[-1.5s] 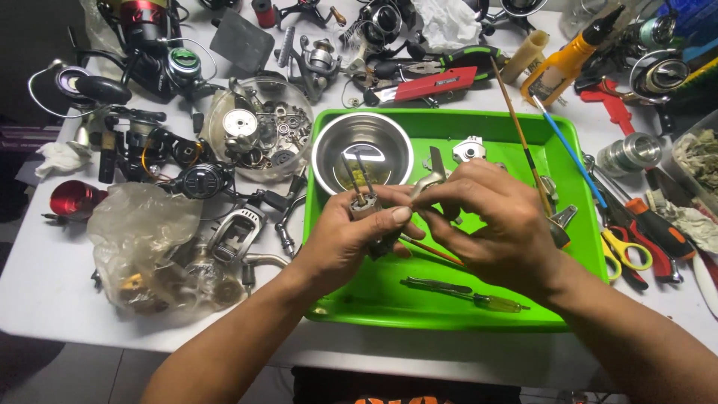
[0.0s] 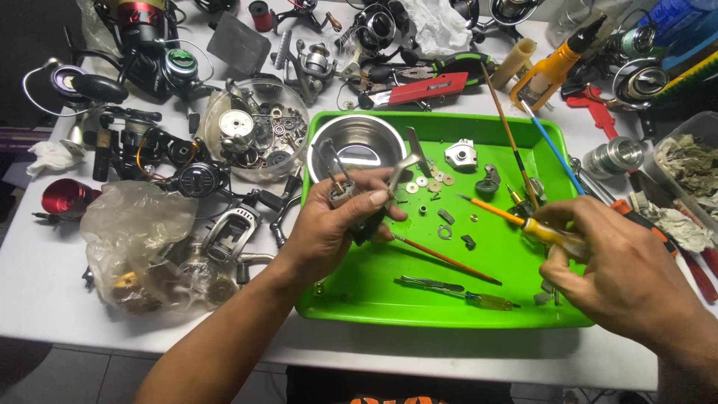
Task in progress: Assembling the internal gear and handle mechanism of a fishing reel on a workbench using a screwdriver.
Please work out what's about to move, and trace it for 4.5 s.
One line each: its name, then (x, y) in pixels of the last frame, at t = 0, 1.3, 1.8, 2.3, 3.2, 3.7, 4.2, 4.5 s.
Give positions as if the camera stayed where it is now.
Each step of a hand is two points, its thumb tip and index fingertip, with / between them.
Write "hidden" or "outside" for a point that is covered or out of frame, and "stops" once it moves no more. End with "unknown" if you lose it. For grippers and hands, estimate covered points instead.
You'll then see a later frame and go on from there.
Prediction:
fishing reel body with silver foot: (363, 209) (376, 226) (376, 231) (376, 228) (388, 214) (387, 214) stops
yellow and white screwdriver: (536, 229) (447, 254) (444, 254) (441, 255) hidden hidden (422, 244) (418, 242)
left hand: (382, 197)/(387, 193) (406, 225)/(404, 234) (408, 230)/(403, 243) (408, 226)/(414, 233) (376, 192)/(413, 190) (375, 191)/(418, 195) (367, 187)/(411, 185) (364, 185)/(410, 184)
right hand: (555, 260)/(542, 220) (483, 279)/(429, 231) (478, 276)/(418, 240) (478, 279)/(417, 235) (447, 286)/(393, 236) (450, 285)/(398, 240) (442, 259)/(452, 251) (452, 257)/(455, 252)

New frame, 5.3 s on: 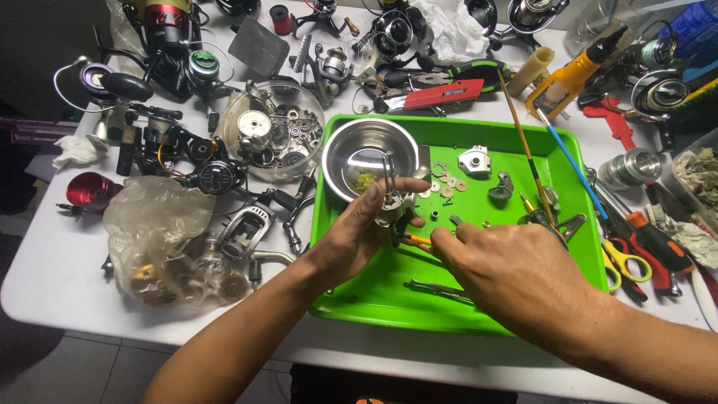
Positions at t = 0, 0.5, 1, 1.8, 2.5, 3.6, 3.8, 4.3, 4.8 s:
fishing reel body with silver foot: (397, 214) (397, 215) (397, 214) (399, 214) (384, 215) (387, 228) stops
yellow and white screwdriver: (422, 241) (466, 251) (478, 254) (499, 258) (487, 240) (487, 252) (494, 254) (485, 254) (479, 254)
left hand: (376, 188)/(424, 188) (377, 188)/(425, 189) (376, 190)/(428, 189) (375, 189)/(429, 190) (415, 222)/(411, 217) (364, 178)/(418, 198) (362, 178)/(420, 199) (366, 183)/(420, 203) (372, 183)/(417, 206)
right hand: (446, 252)/(453, 249) (457, 256)/(424, 228) (450, 252)/(428, 234) (439, 251)/(437, 245) (433, 241)/(430, 212) (474, 271)/(497, 239) (488, 271)/(507, 242) (478, 273)/(496, 242) (472, 274)/(500, 244)

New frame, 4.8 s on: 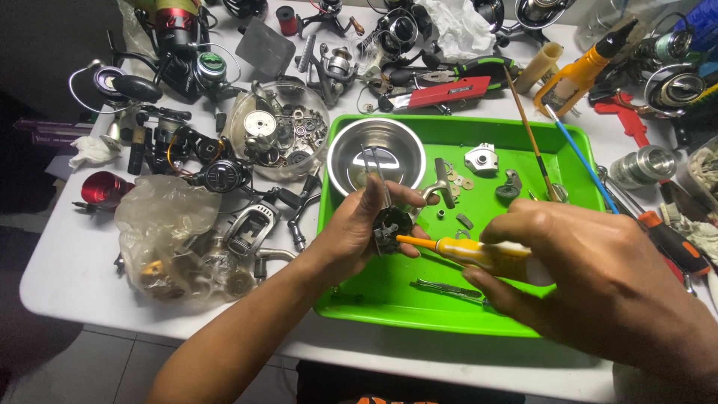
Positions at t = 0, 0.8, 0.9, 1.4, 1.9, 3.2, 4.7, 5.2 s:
yellow and white screwdriver: (480, 252) (466, 245) (465, 245) (469, 243) (465, 250) (464, 259) (458, 258) (454, 258)
left hand: (373, 181)/(420, 204) (374, 180)/(407, 211) (374, 180)/(407, 211) (373, 181)/(406, 212) (372, 179)/(405, 213) (369, 182)/(403, 210) (365, 180)/(402, 206) (361, 174)/(398, 204)
right hand: (473, 274)/(500, 242) (480, 274)/(512, 218) (489, 265)/(520, 226) (469, 254)/(561, 254) (495, 265)/(509, 210) (448, 292)/(547, 278) (452, 302)/(503, 234) (482, 292)/(504, 244)

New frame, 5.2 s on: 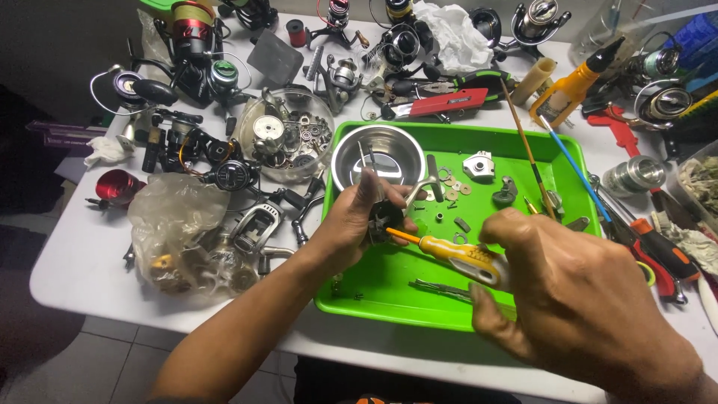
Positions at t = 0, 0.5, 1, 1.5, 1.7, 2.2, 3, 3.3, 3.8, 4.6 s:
fishing reel body with silver foot: (385, 219) (384, 220) (384, 220) (385, 220) (385, 220) (380, 213) (358, 196) (383, 225) (397, 244) (424, 268)
yellow and white screwdriver: (451, 254) (446, 254) (453, 251) (453, 255) (441, 263) (423, 259) (466, 292) (446, 311) (460, 299) (460, 299)
left hand: (365, 176)/(400, 206) (363, 178)/(401, 206) (365, 178)/(401, 209) (367, 178)/(401, 208) (369, 177)/(402, 209) (362, 176)/(387, 203) (317, 150)/(367, 168) (344, 175)/(403, 196) (363, 188)/(420, 215) (428, 232)/(447, 248)
right hand: (478, 289)/(498, 242) (450, 283)/(505, 265) (433, 302)/(519, 267) (437, 291)/(491, 260) (441, 297)/(437, 264) (427, 293)/(420, 262) (485, 312)/(468, 280) (470, 324)/(456, 300) (472, 211)/(456, 213) (464, 224)/(441, 176)

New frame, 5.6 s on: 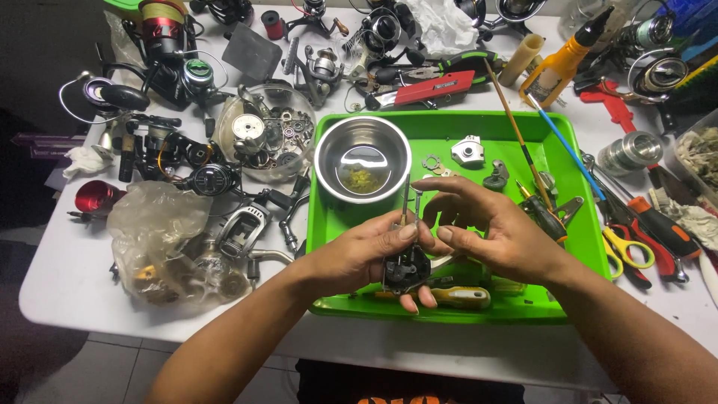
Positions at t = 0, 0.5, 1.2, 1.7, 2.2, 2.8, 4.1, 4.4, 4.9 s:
fishing reel body with silver foot: (406, 265) (362, 196) (342, 176) (402, 231) (389, 226) (407, 264) (406, 260) (399, 252) (394, 241)
left hand: (415, 227)/(435, 241) (329, 165)/(375, 164) (303, 155)/(344, 130) (381, 204)/(420, 192) (377, 183)/(418, 183) (412, 243)/(428, 237) (413, 238)/(439, 212) (402, 221)/(422, 211) (393, 203)/(411, 181)
right hand: (439, 233)/(413, 183) (496, 162)/(488, 137) (534, 138)/(529, 127) (487, 179)/(467, 164) (470, 197)/(453, 164) (439, 240)/(418, 182) (438, 227)/(413, 209) (414, 201)/(424, 218) (404, 191)/(404, 196)

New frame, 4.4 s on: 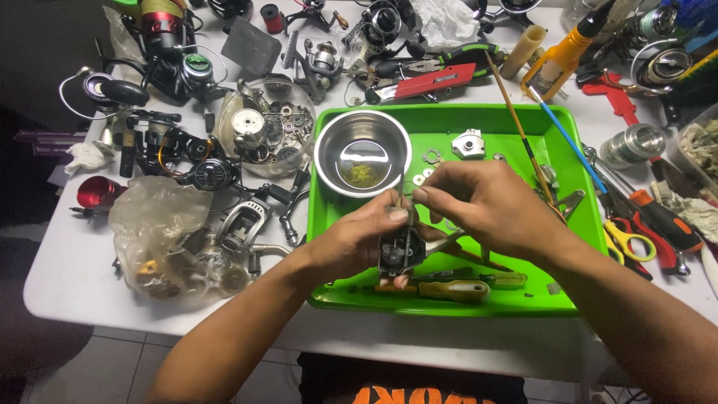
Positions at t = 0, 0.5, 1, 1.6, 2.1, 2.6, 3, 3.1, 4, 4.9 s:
fishing reel body with silver foot: (401, 247) (396, 236) (401, 239) (407, 242) (408, 235) (409, 238) (409, 236) (410, 236) (412, 224) (422, 228)
left hand: (404, 215)/(424, 206) (394, 198)/(413, 176) (398, 200)/(410, 167) (406, 226)/(405, 156) (414, 238)/(413, 160) (416, 242)/(415, 160) (417, 241)/(418, 159) (417, 241)/(419, 159) (433, 249)/(435, 206) (431, 258)/(446, 210)
right hand: (416, 195)/(426, 213) (406, 186)/(405, 191) (409, 197)/(405, 203) (426, 199)/(407, 189) (421, 210)/(407, 202) (419, 210)/(408, 208) (421, 210)/(409, 206) (421, 210)/(408, 204) (450, 171)/(432, 144) (455, 143)/(429, 144)

